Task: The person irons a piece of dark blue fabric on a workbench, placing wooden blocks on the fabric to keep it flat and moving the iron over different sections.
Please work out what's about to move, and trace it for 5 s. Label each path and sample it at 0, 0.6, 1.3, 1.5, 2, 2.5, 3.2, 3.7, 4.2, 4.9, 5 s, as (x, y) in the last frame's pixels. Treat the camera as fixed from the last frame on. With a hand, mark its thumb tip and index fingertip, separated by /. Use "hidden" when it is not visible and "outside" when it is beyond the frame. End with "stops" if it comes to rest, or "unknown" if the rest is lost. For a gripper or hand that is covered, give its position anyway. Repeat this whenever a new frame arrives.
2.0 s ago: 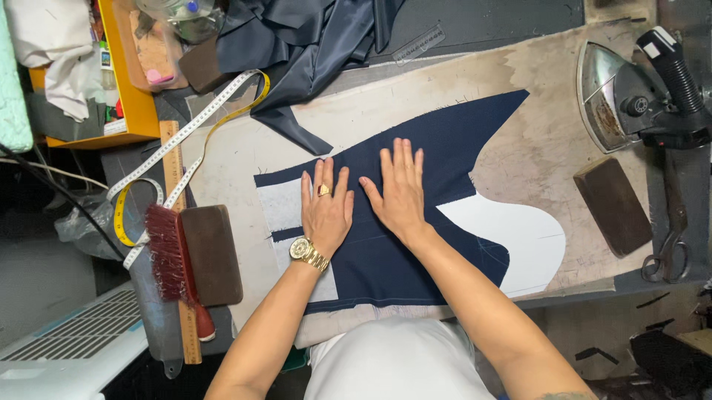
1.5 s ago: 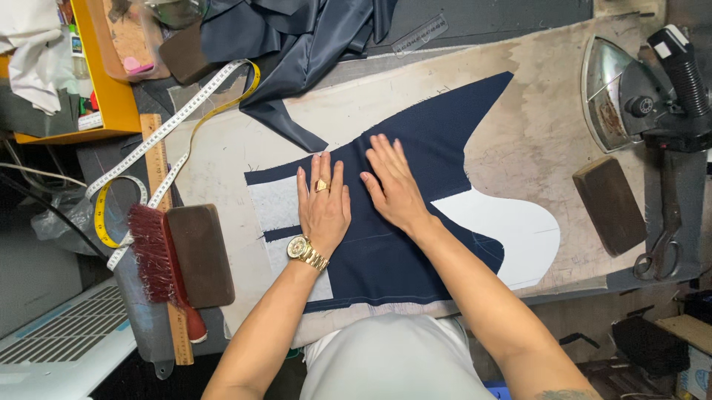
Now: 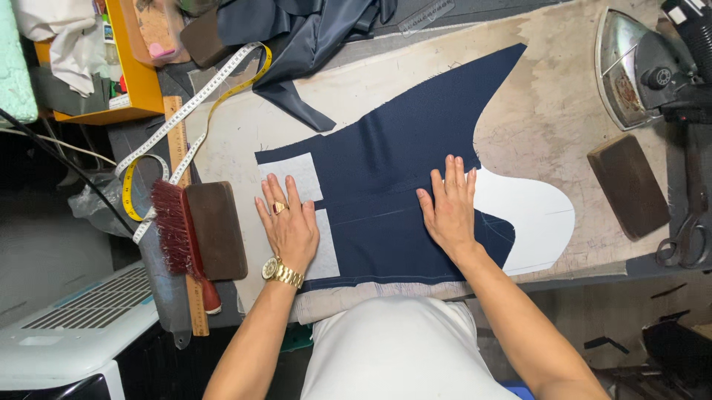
dark blue fabric piece with white panels: (395, 189) (391, 188) (405, 183) (396, 191) (401, 186) (401, 186) (401, 186) (401, 186) (402, 205) (357, 229) (357, 229)
larger brown pressing block: (217, 230) (217, 230) (217, 230) (217, 230) (215, 215) (296, 174) (286, 182) stops
smaller dark brown pressing block: (629, 187) (629, 187) (629, 187) (629, 187) (629, 187) (629, 187) (511, 250) (246, 282) (231, 290) (219, 279) (222, 284)
steam iron with black handle: (652, 73) (652, 73) (652, 73) (652, 73) (652, 73) (652, 73) (652, 73) (652, 73) (652, 109) (248, 324) (243, 325)
left hand: (309, 203)/(290, 178) (305, 198)/(303, 184) (390, 142)/(400, 121) (300, 202)/(299, 187) (243, 229)/(212, 220) (303, 204)/(298, 173) (510, 284)/(524, 234) (275, 278)/(222, 286) (344, 287)/(348, 273) (245, 296)/(239, 286) (247, 298)/(229, 284)
right hand: (418, 190)/(432, 171) (418, 184)/(428, 171) (446, 209)/(454, 200) (572, 192)/(589, 184) unknown

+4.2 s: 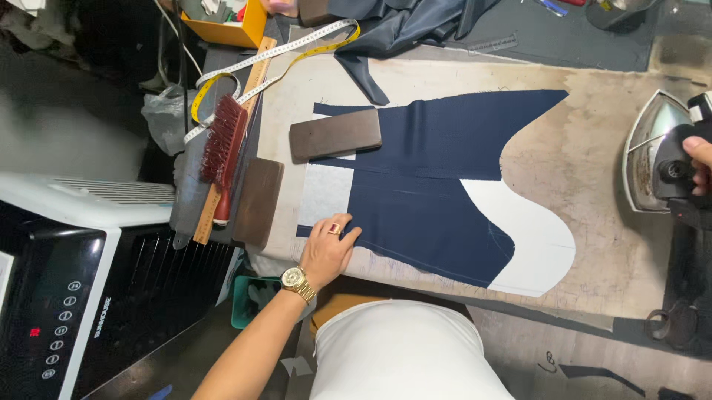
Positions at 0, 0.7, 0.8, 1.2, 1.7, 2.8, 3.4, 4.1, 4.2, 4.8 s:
dark blue fabric piece with white panels: (428, 178) (397, 166) stops
smaller dark brown pressing block: (257, 201) (252, 187) (251, 194) (254, 194) (310, 201) (298, 212) (261, 204) (276, 190) (298, 185) (343, 247)
steam iron with black handle: (670, 161) (282, 177) (275, 181) (277, 211) (327, 257) (377, 214) (319, 182) (318, 226) (322, 233) (354, 243)
left hand: (350, 241)/(359, 229) (266, 210)/(265, 200) (267, 215)/(258, 196) (262, 211)/(254, 186) (298, 226)/(309, 196) (301, 232)/(296, 211) (271, 221)/(255, 204) (280, 210)/(270, 191) (299, 204)/(293, 183) (339, 269)/(348, 246)
right hand: (684, 133)/(685, 156) (309, 189)/(338, 187) (302, 193)/(331, 192) (281, 232)/(310, 231) (318, 287)/(350, 286) (349, 247)/(376, 238) (328, 206)/(359, 209) (299, 261)/(328, 257) (300, 271)/(330, 262) (407, 288)/(433, 289)

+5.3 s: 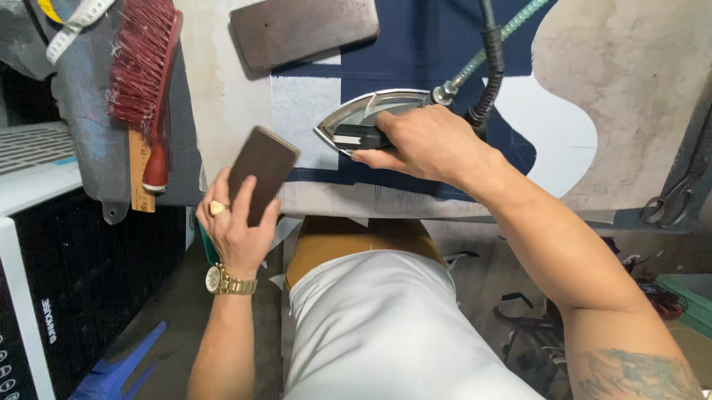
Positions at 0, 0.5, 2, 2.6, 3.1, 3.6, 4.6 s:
smaller dark brown pressing block: (258, 176) (225, 174) (260, 129) (364, 193) (316, 158) (318, 155) (378, 139)
steam iron with black handle: (392, 130) (390, 159) (355, 192) (484, 233) (443, 130) (493, 191) (484, 234)
left hand: (275, 199)/(255, 181) (251, 188)/(219, 176) (274, 159)/(257, 133) (359, 216)/(374, 192) (326, 181)/(308, 159) (329, 177)/(308, 157) (377, 166)/(380, 135)
right hand: (359, 159)/(396, 143) (367, 189)/(400, 174) (312, 230)/(345, 211) (464, 243)/(496, 235) (413, 160)/(448, 141) (463, 234)/(487, 216) (470, 250)/(489, 249)

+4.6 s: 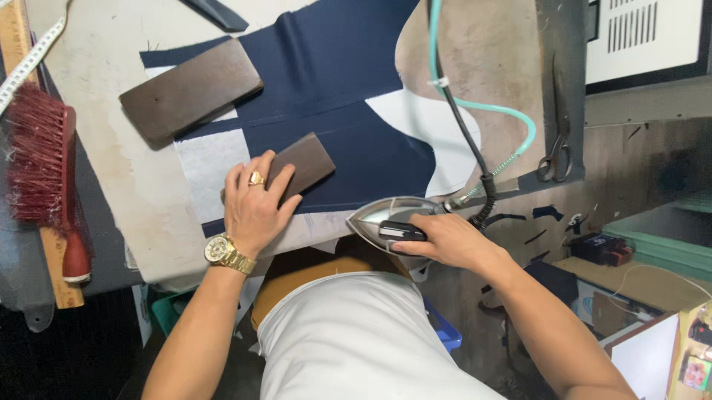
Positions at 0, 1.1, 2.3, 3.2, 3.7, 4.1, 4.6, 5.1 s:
smaller dark brown pressing block: (291, 170) (318, 196) (152, 229) (129, 238) (121, 244) (119, 254) (119, 254) (116, 245)
steam iron with black handle: (406, 226) (453, 156) (370, 186) (297, 181) (206, 186) (268, 220) (236, 161) (211, 200)
left hand: (299, 194)/(291, 166) (343, 207)/(321, 198) (185, 244)/(150, 233) (156, 250)/(119, 243) (150, 255)/(110, 251) (187, 243)/(193, 235) (224, 240)/(227, 226) (153, 255)/(106, 242)
right hand: (397, 243)/(417, 237) (439, 195)/(456, 177) (346, 211)/(369, 188) (279, 191)/(315, 181) (167, 214)/(208, 194) (248, 248)/(283, 224) (209, 173)/(251, 156) (180, 235)/(221, 208)

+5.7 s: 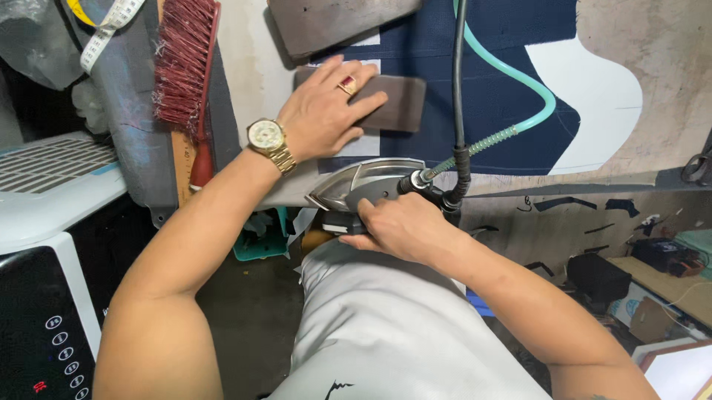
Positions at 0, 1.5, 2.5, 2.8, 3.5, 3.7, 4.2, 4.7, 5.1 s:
smaller dark brown pressing block: (369, 101) (428, 130) (414, 140) (500, 114) (488, 144) (459, 120) (510, 111) (665, 138) (408, 147)
steam iron with black handle: (378, 194) (489, 193) (546, 158) (581, 189) (610, 144) (608, 140) (686, 118) outside outside
left hand: (362, 132)/(384, 96) (428, 155)/(426, 124) (421, 163)/(407, 144) (493, 141)/(495, 113) (477, 172)/(482, 142) (449, 147)/(453, 117) (502, 137)/(504, 110) (636, 154)/(657, 131) (428, 169)/(403, 152)
right hand: (344, 240)/(379, 218) (467, 241)/(491, 222) (517, 201)/(543, 179) (558, 229)/(579, 209) (612, 135)/(614, 120) (608, 121)/(613, 114) (706, 76)/(701, 89) outside outside

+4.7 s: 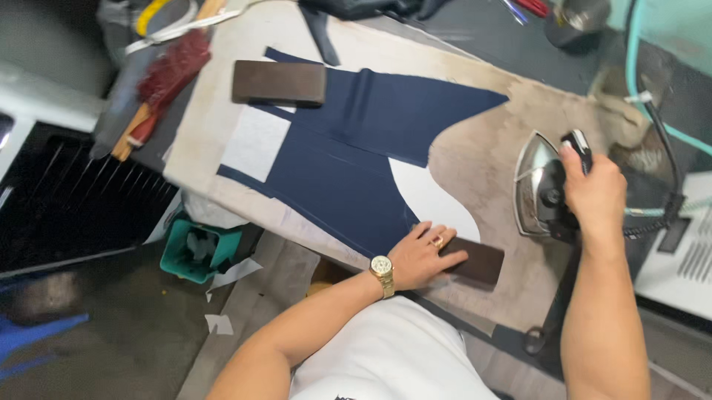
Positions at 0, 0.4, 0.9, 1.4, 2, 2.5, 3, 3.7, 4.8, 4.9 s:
dark blue fabric piece with white panels: (356, 148) (356, 148) (356, 148) (356, 148) (350, 144) (354, 144) (354, 144) (337, 134) (307, 203) (339, 217)
larger brown pressing block: (279, 83) (279, 83) (279, 83) (283, 57) (258, 3) stops
smaller dark brown pressing block: (467, 261) (285, 183) (188, 132) (184, 134) (179, 136) stops
left hand: (454, 273)/(464, 254) (292, 207)/(278, 184) (210, 145)/(198, 121) (283, 79)/(295, 50) (269, 120)/(278, 111) (271, 211)/(274, 195) (223, 149)/(216, 132) (267, 173)/(277, 166) (313, 203)/(324, 185) (304, 195)/(320, 185)
right hand: (565, 149)/(581, 172) (561, 142)/(561, 162) (511, 244)/(523, 240) (441, 292)/(453, 292) (427, 272)/(439, 273) (478, 218)/(492, 212) (466, 205)/(476, 199) (269, 168)/(280, 156) (286, 220)/(284, 211) (382, 226)/(373, 225)

